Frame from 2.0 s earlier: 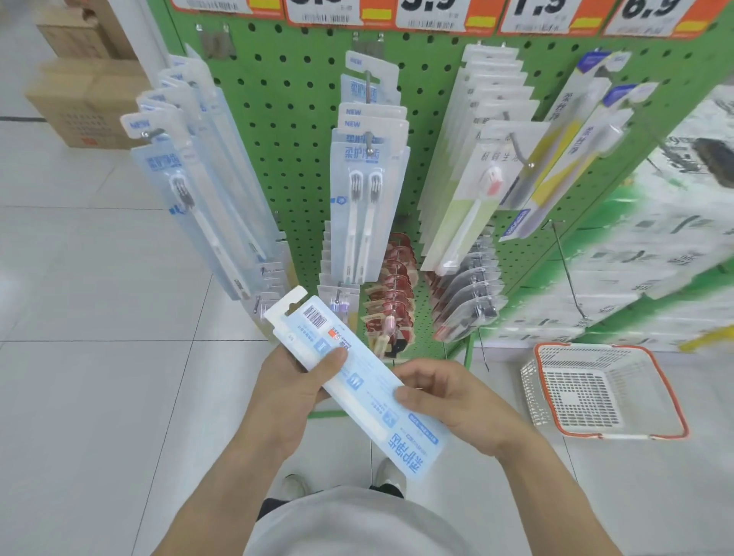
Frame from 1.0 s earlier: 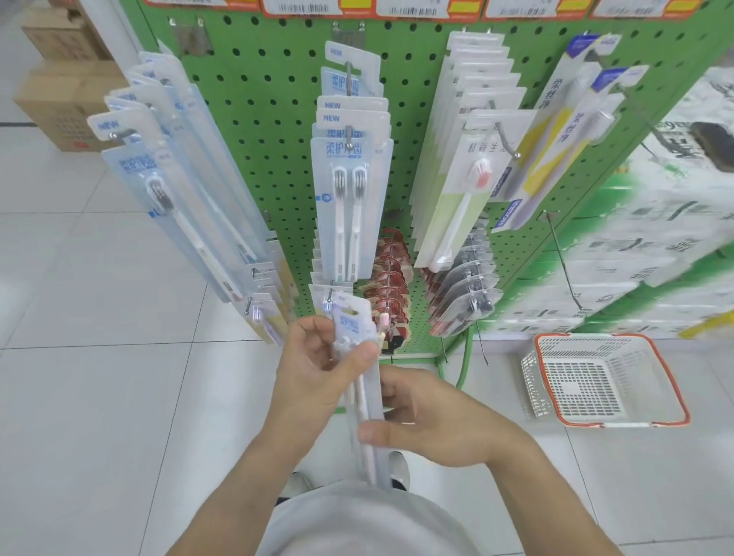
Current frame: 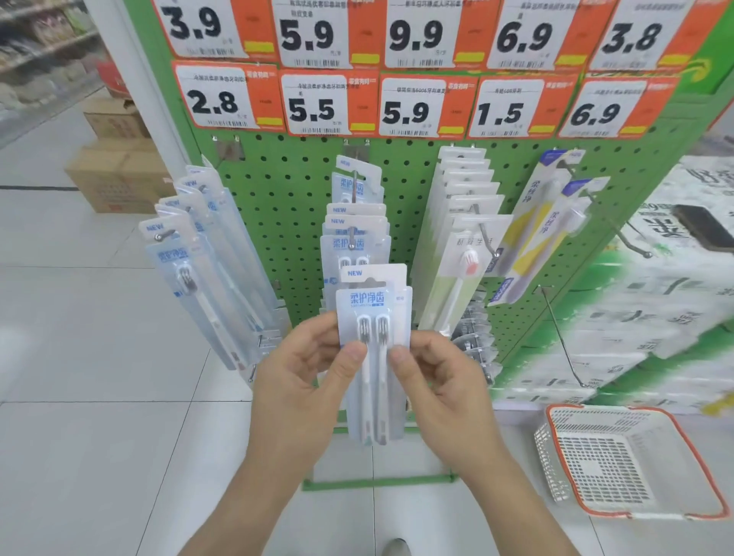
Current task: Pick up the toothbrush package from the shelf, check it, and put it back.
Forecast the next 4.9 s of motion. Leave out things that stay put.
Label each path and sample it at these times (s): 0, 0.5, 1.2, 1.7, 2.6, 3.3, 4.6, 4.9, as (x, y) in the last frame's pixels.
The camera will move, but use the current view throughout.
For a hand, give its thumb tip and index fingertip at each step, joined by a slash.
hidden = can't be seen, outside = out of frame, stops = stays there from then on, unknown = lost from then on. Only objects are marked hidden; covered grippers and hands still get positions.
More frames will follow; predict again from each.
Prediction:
blue twin toothbrush pack: (374, 355) (363, 318) (358, 311) (352, 290) (361, 297) (356, 304) (339, 284) (339, 284)
blue twin toothbrush pack: (357, 186) (357, 186) (357, 186) (357, 186) (347, 182) (404, 235) (370, 413) (342, 450)
left hand: (362, 344)/(361, 313) (348, 307)/(331, 262) (350, 311)/(327, 267) (370, 244)/(344, 184) (369, 224)/(366, 192) (369, 234)/(365, 193) (290, 349)/(293, 323) (336, 393)/(354, 389)
right hand: (394, 347)/(384, 343) (383, 305)/(374, 310) (372, 300)/(388, 264) (368, 291)/(376, 224) (373, 181)/(357, 163) (429, 157)/(409, 124) (400, 347)/(396, 334) (376, 357)/(375, 343)

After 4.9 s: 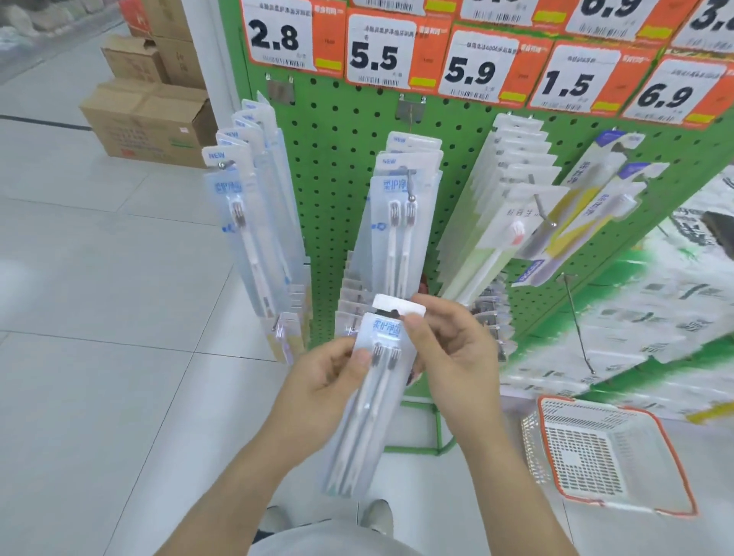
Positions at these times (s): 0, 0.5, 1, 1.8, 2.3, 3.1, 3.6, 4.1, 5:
blue twin toothbrush pack: (372, 398) (390, 404) (396, 400) (402, 385) (389, 379) (399, 412) (390, 404) (400, 392) (392, 342)
left hand: (369, 345)/(384, 345) (400, 384)/(390, 352) (400, 419)/(407, 417) (388, 440)/(396, 430) (372, 410)/(397, 404) (379, 415)/(399, 404) (376, 398)/(391, 385) (379, 423)/(372, 375) (406, 351)/(406, 324)
right hand: (412, 315)/(410, 303) (412, 334)/(410, 325) (417, 343)/(407, 333) (416, 350)/(405, 341) (410, 352)/(427, 324) (446, 320)/(421, 333) (380, 395)/(398, 347) (437, 338)/(416, 346) (413, 311)/(406, 282)

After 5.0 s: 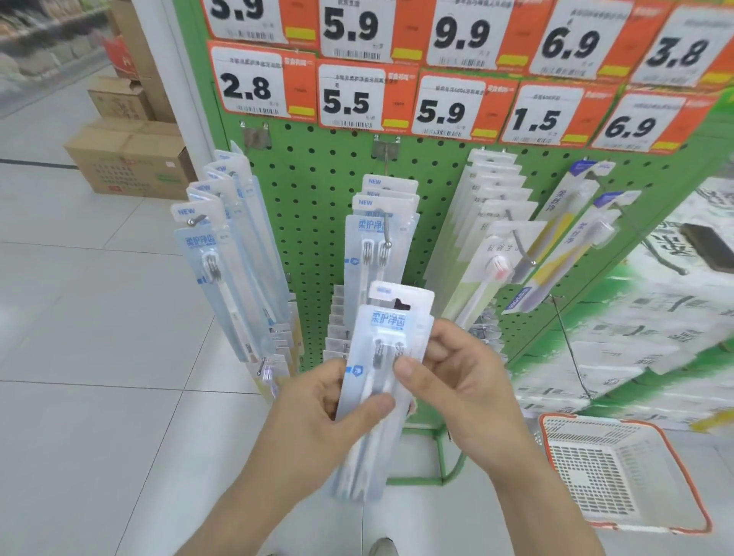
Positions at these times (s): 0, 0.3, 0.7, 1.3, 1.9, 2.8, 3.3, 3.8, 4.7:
blue twin toothbrush pack: (380, 390) (374, 344) (380, 345) (379, 285) (377, 263) stops
pink toothbrush in white-green pack: (484, 284) (484, 284) (484, 284) (484, 284) (484, 284) (481, 306) (496, 340) (468, 404) (408, 429)
left hand: (393, 400)/(393, 371) (380, 360)/(380, 339) (383, 350)/(387, 335) (378, 290)/(368, 253) (364, 289)/(338, 241) (472, 312)/(477, 310) (485, 355)/(492, 347) (462, 407)/(464, 401) (411, 461)/(410, 475)
right hand: (398, 358)/(390, 326) (390, 319)/(394, 282) (390, 295)/(408, 270) (387, 259)/(423, 214) (394, 289)/(425, 225) (499, 300)/(497, 294) (519, 336)/(520, 328) (482, 372)/(476, 369) (411, 381)/(407, 359)

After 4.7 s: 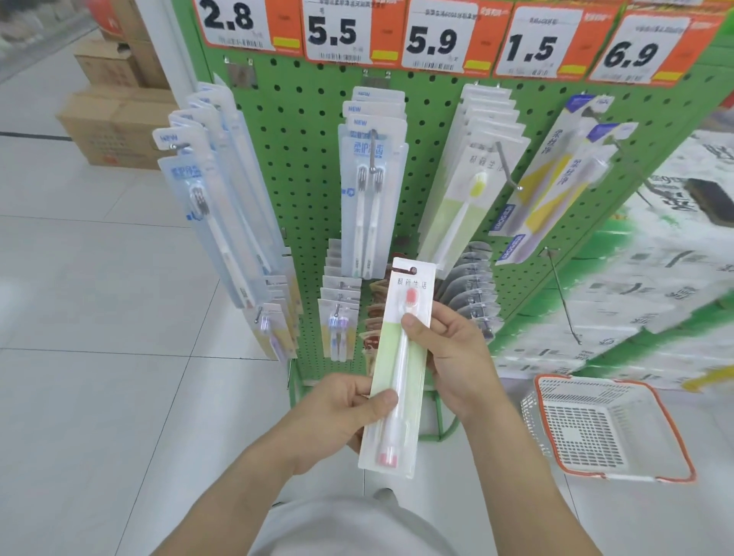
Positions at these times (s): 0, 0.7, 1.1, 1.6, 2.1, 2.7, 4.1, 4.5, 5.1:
pink toothbrush in white-green pack: (399, 367) (409, 352) (427, 369) (409, 362) (408, 369) (396, 373) (407, 337) (437, 345) (491, 305)
left hand: (399, 390)/(400, 408) (395, 393)/(405, 395) (422, 394)/(410, 350) (402, 392)/(422, 365) (406, 373)/(426, 376) (392, 348)/(421, 371) (376, 392)/(391, 379) (396, 393)/(413, 349) (452, 375)/(454, 354)
right hand: (401, 321)/(399, 302) (417, 316)/(418, 293) (437, 308)/(437, 309) (438, 298)/(438, 295) (433, 297)/(451, 301) (403, 300)/(411, 289) (424, 306)/(437, 285) (458, 302)/(480, 286) (529, 258)/(501, 249)

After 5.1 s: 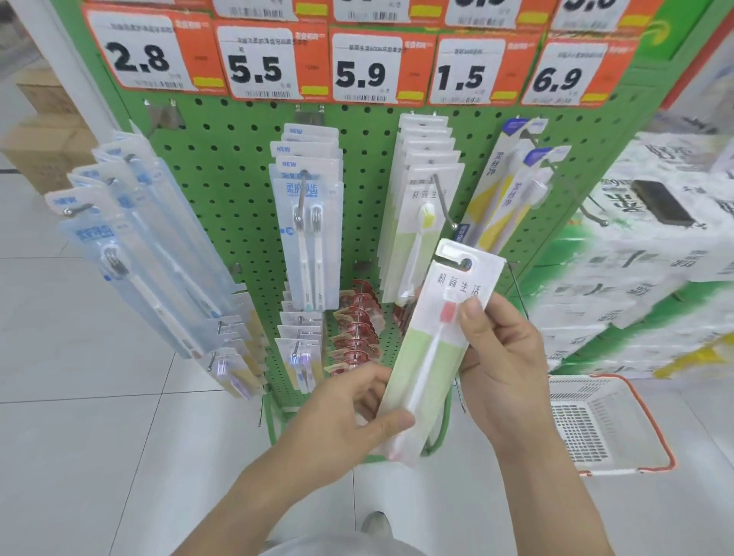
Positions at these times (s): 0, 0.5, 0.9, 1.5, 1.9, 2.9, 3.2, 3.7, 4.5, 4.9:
pink toothbrush in white-green pack: (437, 350) (447, 331) (446, 330) (430, 297) (450, 272) (425, 288) (426, 288) (435, 278) (419, 274) (419, 274)
yellow-green toothbrush in white-green pack: (420, 237) (420, 237) (420, 237) (420, 237) (423, 224) (430, 188) (465, 259) (478, 336) (311, 434) (305, 421)
left hand: (412, 416)/(412, 394) (431, 394)/(421, 374) (421, 373)/(422, 376) (401, 319)/(411, 293) (468, 215)/(469, 183) (465, 226)/(468, 215) (465, 227)/(466, 217) (466, 221)/(453, 186) (291, 354)/(316, 360) (260, 355)/(289, 357)
right hand: (469, 299)/(446, 284) (487, 280)/(464, 262) (477, 286)/(461, 268) (453, 247)/(443, 240) (466, 231)/(446, 238) (455, 175)/(467, 170) (479, 180)/(493, 176) (529, 286)/(547, 291) (329, 388)/(332, 373) (305, 440)/(304, 431)

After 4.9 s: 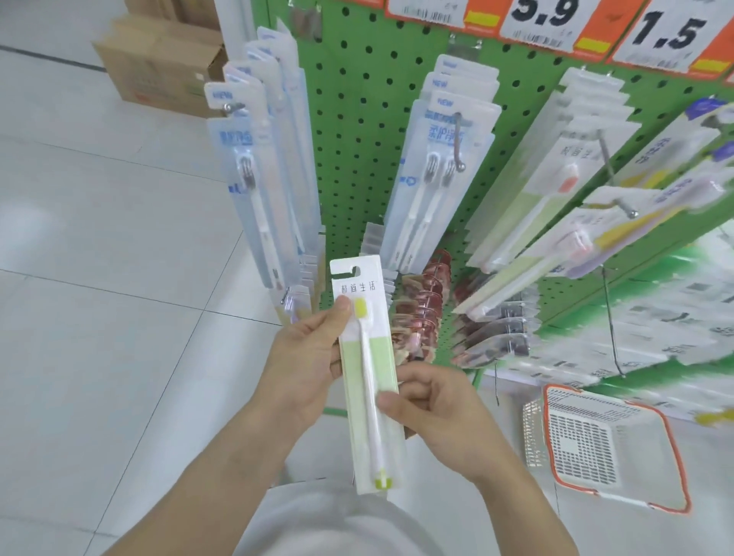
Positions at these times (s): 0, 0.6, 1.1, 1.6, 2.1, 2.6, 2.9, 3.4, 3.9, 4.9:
yellow-green toothbrush in white-green pack: (368, 376) (382, 346) (367, 347) (369, 350) (355, 347) (364, 368) (371, 378) (372, 391) (376, 375) (410, 357)
left hand: (346, 302)/(368, 311) (371, 328)/(386, 326) (352, 327)/(364, 318) (353, 326)/(365, 316) (355, 315)/(335, 299) (331, 321)/(349, 322) (340, 325)/(350, 315) (342, 324)/(356, 313) (340, 326)/(348, 314) (364, 322)/(358, 317)
right hand: (376, 396)/(374, 387) (379, 397)/(378, 385) (392, 426)/(382, 405) (391, 409)/(389, 409) (371, 448)/(399, 433) (400, 411)/(386, 392) (393, 423)/(374, 395) (392, 444)/(395, 430) (417, 409)/(403, 398) (468, 394)/(468, 362)

